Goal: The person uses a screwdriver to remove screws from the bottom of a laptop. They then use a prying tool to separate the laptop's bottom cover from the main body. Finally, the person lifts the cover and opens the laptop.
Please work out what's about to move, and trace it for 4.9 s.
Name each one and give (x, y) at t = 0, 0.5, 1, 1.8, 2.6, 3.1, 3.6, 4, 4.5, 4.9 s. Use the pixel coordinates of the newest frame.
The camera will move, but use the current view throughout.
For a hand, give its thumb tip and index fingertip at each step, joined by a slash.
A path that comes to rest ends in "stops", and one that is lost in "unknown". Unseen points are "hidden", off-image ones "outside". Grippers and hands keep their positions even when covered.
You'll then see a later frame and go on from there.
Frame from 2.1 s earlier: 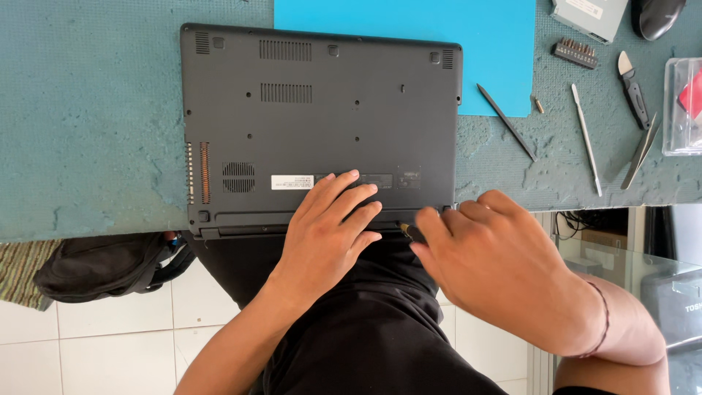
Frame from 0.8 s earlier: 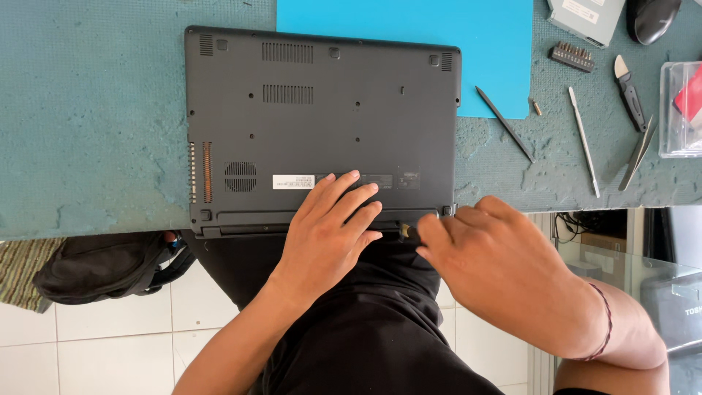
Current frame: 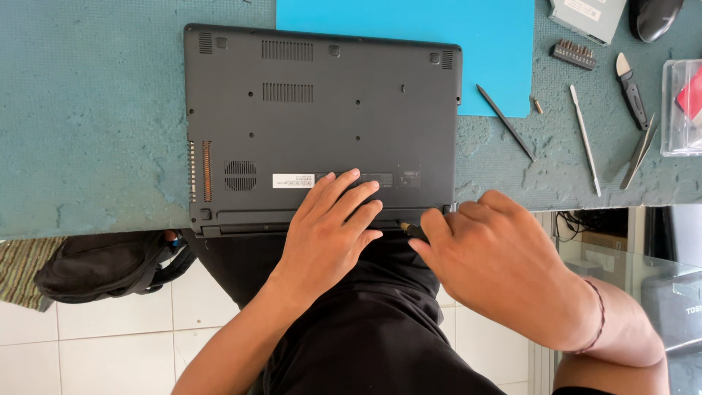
black and red screwdriver: (417, 233) (407, 229) (414, 227) (411, 248) (402, 239) (390, 235) (377, 234) (351, 233) (320, 233) (273, 231)
left hand: (376, 227)/(377, 205) (376, 228)/(376, 205) (377, 226)/(376, 205) (375, 248)/(382, 240) (327, 243)/(311, 244) (328, 236)/(315, 244) (312, 229)/(309, 243) (299, 233)/(295, 247) (311, 244)/(282, 209) (271, 238)/(253, 194)
right hand: (415, 233)/(462, 254) (464, 231)/(439, 239) (422, 240)/(456, 247) (435, 245)/(429, 254) (419, 244)/(422, 225) (406, 237)/(407, 224) (389, 237)/(389, 224) (364, 230)/(376, 225) (320, 233)/(326, 227) (279, 226)/(279, 221)

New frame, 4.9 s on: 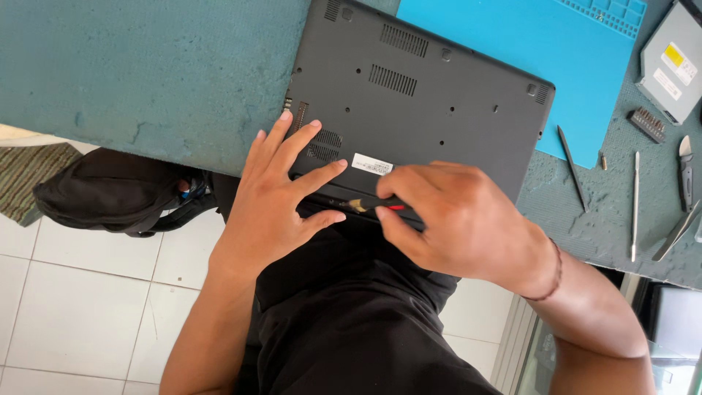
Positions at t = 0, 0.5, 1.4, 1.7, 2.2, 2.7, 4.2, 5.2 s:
left hand: (347, 213)/(345, 165) (343, 212)/(341, 166) (336, 201)/(338, 166) (337, 213)/(339, 165) (336, 207)/(338, 166) (342, 213)/(337, 166) (336, 215)/(337, 167) (335, 214)/(336, 167)
right hand: (386, 202)/(389, 198) (344, 197)/(359, 216) (350, 220)/(330, 207) (332, 208)/(344, 202) (355, 207)/(360, 229) (317, 209)/(368, 220) (356, 208)/(362, 228) (355, 220)/(347, 215)

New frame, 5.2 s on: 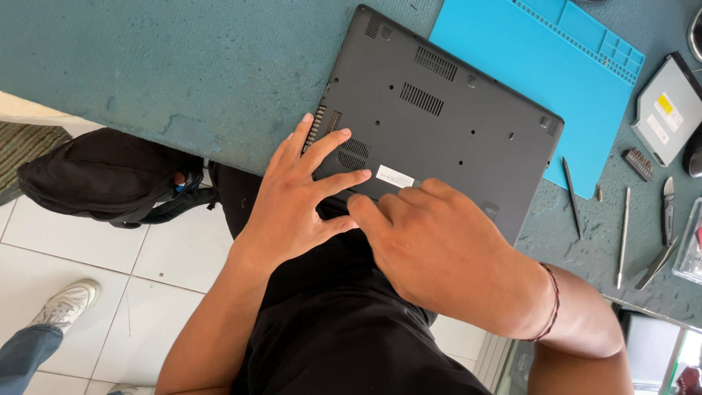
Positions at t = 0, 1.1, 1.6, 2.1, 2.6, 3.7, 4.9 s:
black and red screwdriver: hidden hidden hidden hidden (359, 218) hidden (395, 217)
left hand: (358, 221)/(369, 175) (362, 222)/(369, 176) (357, 219)/(368, 176) (357, 220)/(368, 177) (363, 222)/(368, 176) (363, 222)/(368, 176) (368, 223)/(370, 199)
right hand: (388, 228)/(381, 222) (358, 237)/(389, 220) (391, 229)/(387, 234) (366, 223)/(388, 235) (352, 226)/(397, 234) (364, 220)/(395, 233) (413, 226)/(405, 220)

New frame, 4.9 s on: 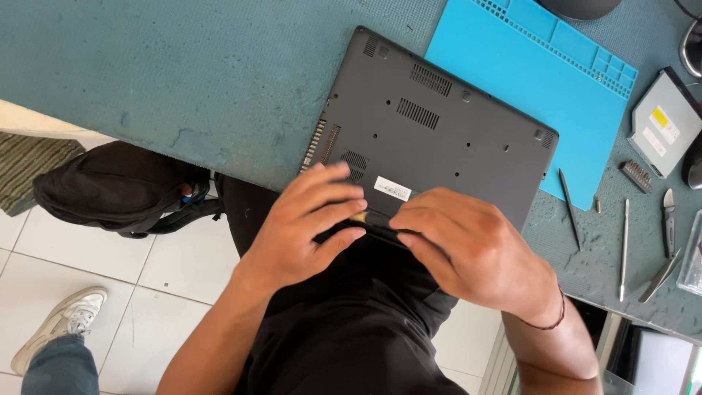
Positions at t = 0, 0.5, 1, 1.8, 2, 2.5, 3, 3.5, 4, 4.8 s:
black and red screwdriver: (386, 223) (416, 235) (420, 244) (427, 227) (424, 226) (415, 227) (405, 230) (313, 184) (287, 181) (267, 187)
left hand: (363, 229)/(364, 206) (386, 238)/(388, 222) (385, 245)/(387, 241) (366, 225)/(362, 212) (367, 227)/(361, 216) (361, 235)/(354, 226) (346, 238)/(340, 226) (320, 210)/(300, 165) (321, 209)/(300, 171) (314, 209)/(298, 169)
right hand: (404, 232)/(397, 226) (434, 241)/(430, 245) (433, 252)/(434, 252) (447, 234)/(448, 230) (444, 233)/(445, 230) (439, 228)/(439, 223) (421, 227)/(425, 221) (314, 183)/(314, 173) (294, 179)/(272, 168) (277, 174)/(300, 190)

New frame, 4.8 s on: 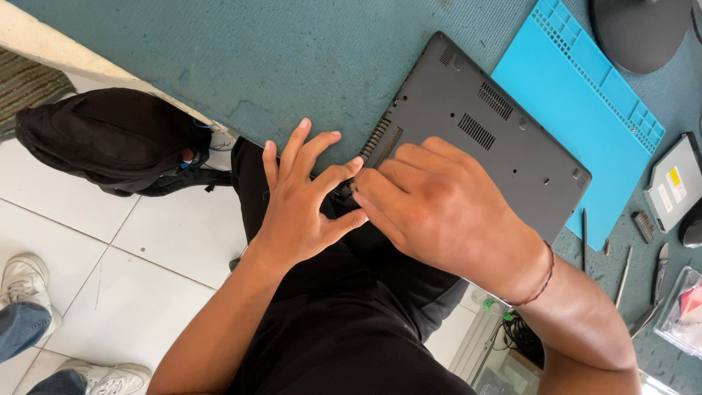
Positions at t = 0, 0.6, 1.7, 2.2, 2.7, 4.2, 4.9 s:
right hand: (367, 176)/(387, 197) (362, 192)/(373, 165) (362, 190)/(384, 184) (390, 207)/(366, 197) (377, 185)/(373, 170) (376, 188)/(387, 191) (386, 189)/(382, 162)

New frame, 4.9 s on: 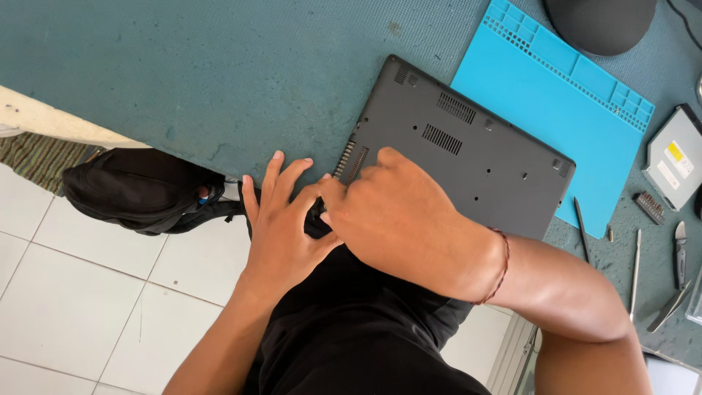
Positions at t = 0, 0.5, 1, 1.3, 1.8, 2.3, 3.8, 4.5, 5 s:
left hand: (353, 227)/(328, 187) (348, 220)/(328, 189) (343, 213)/(331, 184) (342, 215)/(326, 195) (331, 210)/(330, 183) (328, 210)/(331, 183) (340, 212)/(330, 182) (352, 222)/(325, 200) (361, 229)/(328, 176)
right hand: (346, 207)/(341, 183) (347, 205)/(355, 210) (341, 217)/(305, 188) (326, 210)/(308, 172) (329, 218)/(316, 196) (329, 218)/(326, 201) (333, 211)/(328, 191) (341, 196)/(339, 193) (350, 199)/(330, 189)

